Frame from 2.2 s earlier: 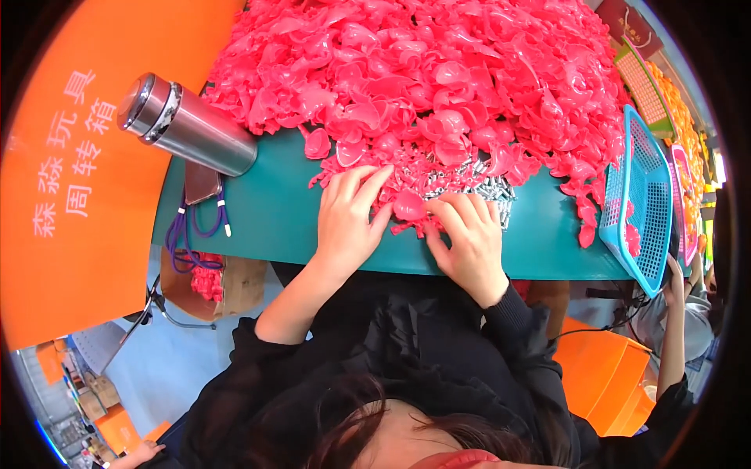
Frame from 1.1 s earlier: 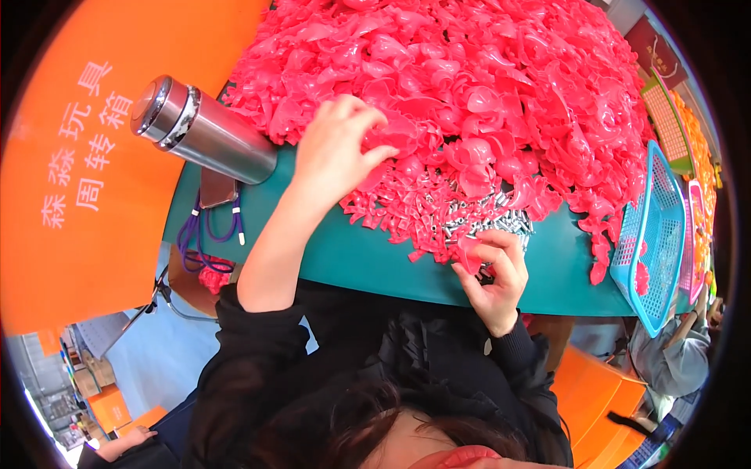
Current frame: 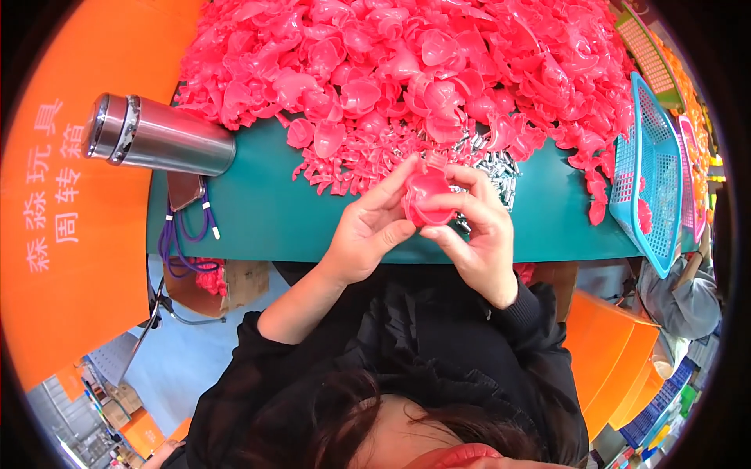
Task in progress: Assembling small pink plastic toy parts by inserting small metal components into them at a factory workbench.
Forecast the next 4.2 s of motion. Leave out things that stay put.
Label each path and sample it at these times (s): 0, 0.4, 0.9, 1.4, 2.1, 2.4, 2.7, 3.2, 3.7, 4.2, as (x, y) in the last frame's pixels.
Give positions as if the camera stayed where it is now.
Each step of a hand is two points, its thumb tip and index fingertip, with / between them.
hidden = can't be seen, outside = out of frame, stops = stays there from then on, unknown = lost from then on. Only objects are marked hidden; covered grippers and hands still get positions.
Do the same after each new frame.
pink plastic shell half: (434, 202) (477, 200) (508, 185) (496, 193) (441, 212) (444, 202) (448, 198) (433, 208) stops
pink plastic shell half: (417, 195) (428, 206) (404, 205) hidden hidden hidden hidden hidden hidden hidden
pink plastic shell half: hidden hidden hidden hidden (372, 147) (396, 179) (417, 193) (420, 215) stops
left hand: (417, 233)/(413, 162) (394, 206)/(416, 160) (369, 184)/(416, 164) (464, 38)/outside (355, 180)/(354, 131) (372, 179)/(404, 158) (393, 177)/(423, 157) (399, 172)/(452, 182) (388, 173)/(443, 189) (391, 174)/(444, 188)
right hand: (432, 224)/(436, 208) (493, 200)/(476, 197) (509, 184)/(513, 172) (489, 194)/(497, 183) (441, 220)/(446, 200) (456, 215)/(451, 203) (462, 202)/(447, 188) (439, 216)/(435, 211) (435, 222)/(431, 215) (432, 221)/(429, 213)

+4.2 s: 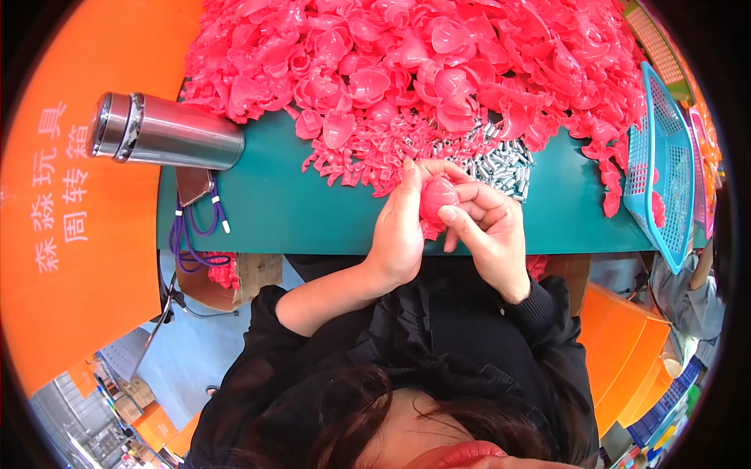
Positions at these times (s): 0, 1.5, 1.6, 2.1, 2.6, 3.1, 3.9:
pink plastic shell half: (428, 209) (457, 207) (456, 212) (433, 274) (431, 248) (394, 187) (395, 186)
small metal pin: hidden (478, 181) (462, 185) (460, 261) (448, 219) (384, 156) (382, 155)
left hand: (401, 164)/(455, 177) (439, 180)/(463, 184) (438, 182)/(462, 194) (430, 223)/(459, 276) (415, 216)/(447, 226) (371, 183)/(392, 161) (378, 184)/(396, 160)
right hand: (444, 211)/(440, 202) (491, 184)/(494, 175) (477, 200)/(476, 191) (468, 267)/(470, 259) (486, 234)/(479, 215) (535, 197)/(536, 196) unknown

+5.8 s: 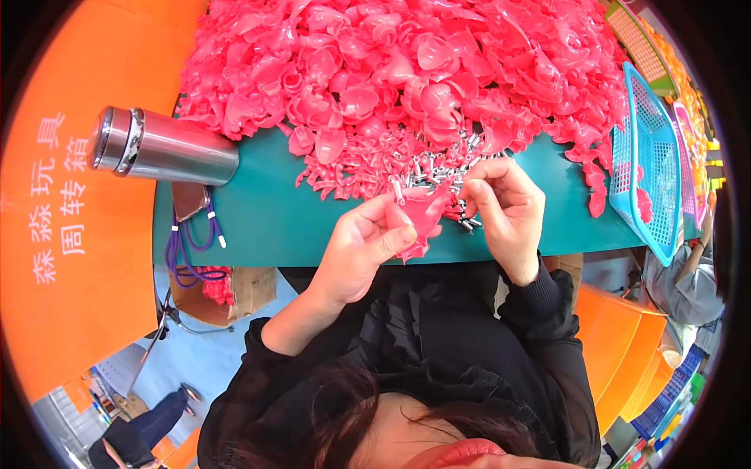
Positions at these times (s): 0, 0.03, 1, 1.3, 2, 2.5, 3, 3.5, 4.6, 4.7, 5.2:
pink plastic shell half: hidden hidden hidden hidden hidden hidden hidden hidden (476, 188) (457, 188) (438, 194)
pink plastic shell half: (418, 219) (418, 217) (419, 210) (420, 223) (421, 220) (421, 225) (427, 225) (426, 225) (411, 194) (419, 205) (404, 212)
small metal pin: (398, 192) (399, 190) (411, 183) (409, 179) (409, 185) (414, 189) (416, 189) (417, 190) (389, 168) (404, 177) (390, 187)
small pink plastic insert: (458, 189) (454, 188) (440, 192) (434, 203) (428, 201) (429, 203) (431, 200) (426, 197) hidden hidden hidden
left hand: (413, 223)/(421, 205) (413, 218)/(420, 204) (415, 218)/(414, 180) (407, 210)/(423, 202) (415, 227)/(428, 201) (413, 233)/(430, 207) (403, 220)/(431, 212) (418, 228)/(436, 210) (413, 215)/(406, 165) (428, 227)/(414, 164) (413, 241)/(392, 166)
right hand: (460, 188)/(463, 183) (456, 186)/(457, 181) (449, 226)/(448, 211) (448, 203)/(445, 191) (450, 206)/(439, 193) (457, 219)/(444, 199) (466, 224)/(446, 200) (450, 230)/(434, 195) (507, 159)/(486, 158) (484, 165)/(465, 156) (453, 221)/(449, 176)

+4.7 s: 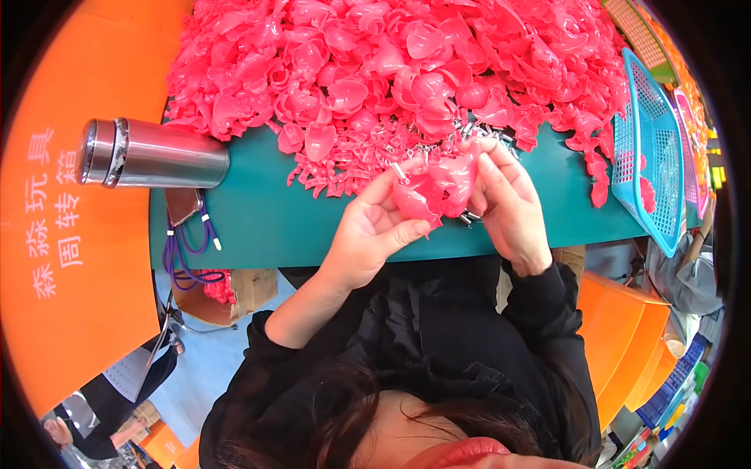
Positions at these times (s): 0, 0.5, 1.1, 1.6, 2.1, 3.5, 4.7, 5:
pink plastic shell half: (454, 182) (434, 190) (429, 194) (452, 186) (445, 195) (429, 206) (452, 219) (446, 209)
pink plastic shell half: (415, 200) (396, 209) (396, 212) (398, 207) (399, 203) (405, 207) (433, 218) (438, 222)
small metal pin: (399, 172) (385, 184) (382, 194) (381, 200) (389, 190) (403, 177) (407, 194) (416, 212)
left hand: (425, 223)/(409, 158) (410, 238)/(386, 161) (413, 240)/(389, 162) (415, 245)/(391, 166) (416, 236)/(385, 156) (419, 231)/(392, 160) (428, 230)/(429, 177) (420, 234)/(415, 189)
right hand: (481, 158)/(461, 149) (451, 217)/(445, 171) (436, 223)/(439, 172) (453, 212)/(457, 153) (458, 211)/(449, 162) (436, 225)/(431, 174) (428, 254)/(444, 183) (458, 238)/(452, 165)

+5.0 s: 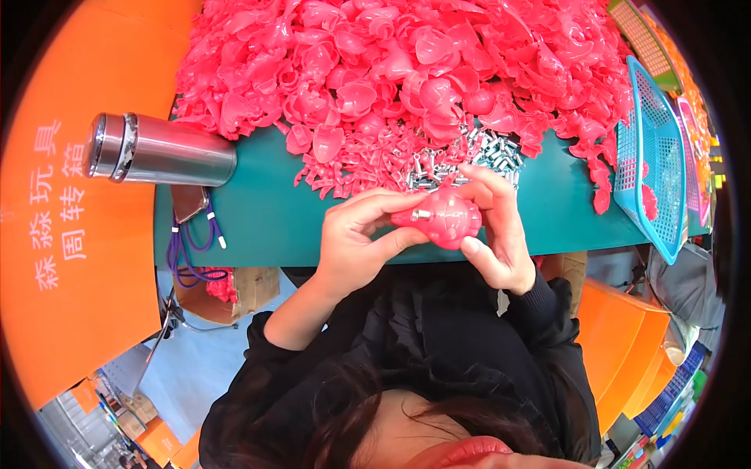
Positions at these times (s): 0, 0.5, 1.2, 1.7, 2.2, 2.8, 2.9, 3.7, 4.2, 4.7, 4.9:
pink plastic shell half: (451, 212) (454, 232) hidden hidden hidden hidden hidden hidden hidden hidden hidden
pink plastic shell half: (444, 225) (446, 242) (652, 126) stops
small metal pin: (421, 215) (444, 227) hidden hidden hidden hidden hidden hidden hidden hidden hidden
pink plastic shell half: hidden hidden hidden hidden (296, 159) (302, 130) (328, 131) hidden hidden hidden hidden
pink plastic shell half: hidden hidden hidden hidden hidden (433, 110) (442, 103) (446, 138) (433, 205) (428, 226) hidden
pink plastic shell half: hidden hidden hidden hidden hidden hidden hidden (374, 133) (404, 195) (393, 238) (376, 202)
left hand: (424, 236)/(421, 193) (441, 270)/(422, 243) (331, 151)/(308, 135) (286, 127)/(280, 111) (314, 150)/(300, 145) (291, 147)/(286, 112) (303, 141)/(299, 110) (340, 160)/(346, 147) (404, 222)/(395, 211) (398, 236)/(403, 203) (370, 205)/(378, 180)
right hand: (462, 241)/(457, 169) (437, 261)/(442, 215) (640, 196)/(653, 186) (556, 159)/(554, 132) (370, 156)/(362, 141) (449, 107)/(443, 106) (474, 102)/(455, 97) (451, 157)/(462, 158) (428, 205)/(428, 194) (423, 232)/(424, 213) (444, 186)/(441, 173)

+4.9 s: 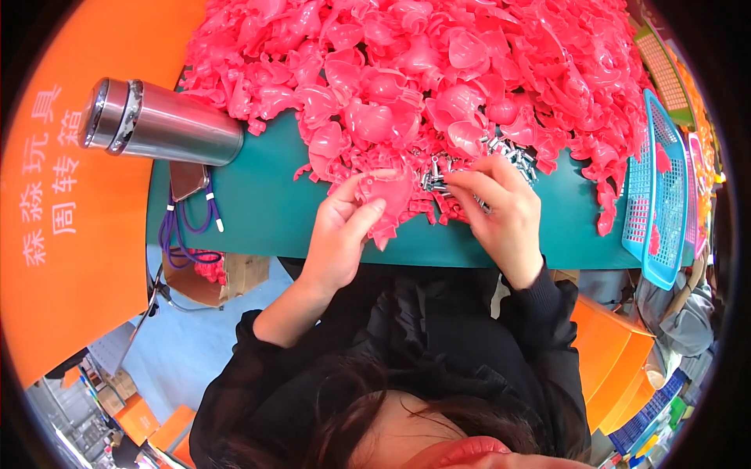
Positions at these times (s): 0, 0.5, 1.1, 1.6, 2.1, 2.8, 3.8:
pink plastic shell half: (387, 199) (392, 187) (390, 185) (424, 214) (426, 237) (426, 244) (411, 223)
small metal pin: hidden hidden hidden (435, 190) (436, 205) (436, 209) hidden
left hand: (381, 202)/(391, 176) (376, 193)/(396, 164) (373, 186)/(393, 161) (412, 200)/(432, 193) (420, 212)/(437, 219) (422, 224)/(441, 221) (425, 221)/(429, 202)
right hand: (458, 191)/(457, 177) (444, 180)/(442, 173) (448, 178)/(448, 169) (455, 192)/(458, 184) (459, 209)/(455, 205) (445, 210)/(443, 203) (445, 214)/(450, 205)

